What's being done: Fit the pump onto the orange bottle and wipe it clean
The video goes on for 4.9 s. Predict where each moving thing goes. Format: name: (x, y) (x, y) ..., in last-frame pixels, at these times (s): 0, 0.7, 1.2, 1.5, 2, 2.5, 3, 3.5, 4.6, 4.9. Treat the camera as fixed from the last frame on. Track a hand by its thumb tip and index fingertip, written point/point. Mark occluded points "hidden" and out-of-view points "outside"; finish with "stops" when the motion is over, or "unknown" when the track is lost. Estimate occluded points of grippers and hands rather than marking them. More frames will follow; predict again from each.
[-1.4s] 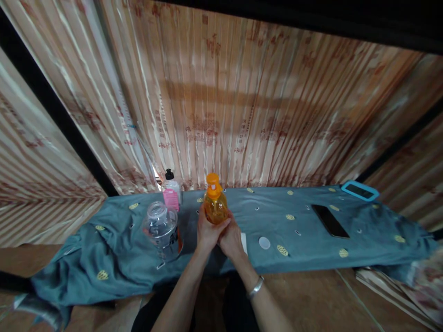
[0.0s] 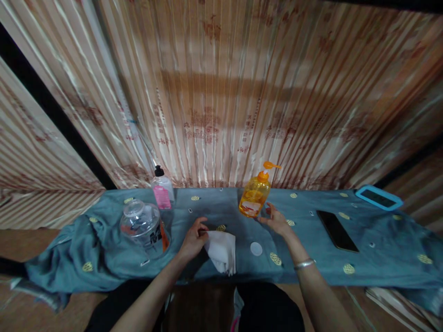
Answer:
white tissue: (221, 250) (209, 251) (207, 256) (212, 254) (215, 252) (213, 249) (211, 254) (200, 257) (217, 258) (217, 258)
clear bottle with pink label: (163, 192) (163, 192) (163, 192) (163, 192) (163, 192) (163, 192) (163, 192) (169, 194) (207, 238) (208, 238)
black bottle cap: (159, 171) (159, 171) (159, 171) (159, 171) (159, 171) (159, 171) (159, 171) (170, 173) (208, 209) (203, 211)
left hand: (205, 235)/(208, 220) (203, 240)/(206, 220) (195, 243)/(196, 221) (199, 251)/(203, 233) (205, 258)/(211, 253) (210, 271)/(213, 254) (208, 264)/(214, 245) (201, 253)/(207, 236) (214, 237)/(208, 222) (213, 237)/(209, 223)
right hand: (258, 218)/(266, 204) (216, 257)/(214, 241) (217, 245)/(217, 233) (225, 238)/(221, 235) (231, 253)/(225, 255) (234, 237)/(232, 229) (178, 199)/(185, 187) (168, 179)/(170, 176) (201, 215)/(205, 210) (199, 218)/(201, 211)

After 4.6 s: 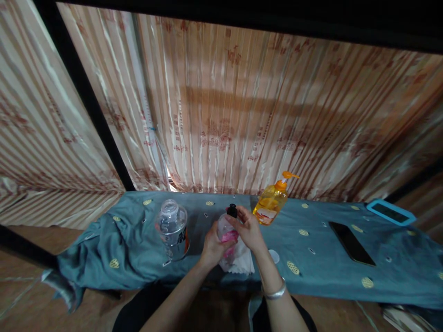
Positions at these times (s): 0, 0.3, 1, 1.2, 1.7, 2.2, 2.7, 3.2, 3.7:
black bottle cap: (232, 211) (230, 212) (233, 216) (233, 216) (234, 216) (252, 206) (253, 233) stops
left hand: (233, 240)/(227, 225) (232, 240)/(227, 226) (233, 245)/(228, 229) (233, 244)/(228, 229) (233, 245)/(228, 228) (233, 246)/(228, 227) (231, 248)/(221, 219) (191, 277)/(181, 250) (184, 232)/(165, 215)
right hand: (225, 217)/(228, 213) (224, 219)/(224, 213) (226, 222)/(228, 213) (229, 222)/(225, 213) (231, 222)/(228, 205) (246, 212)/(246, 205) (251, 237)/(251, 229) (266, 231)/(271, 220) (248, 297)/(248, 278)

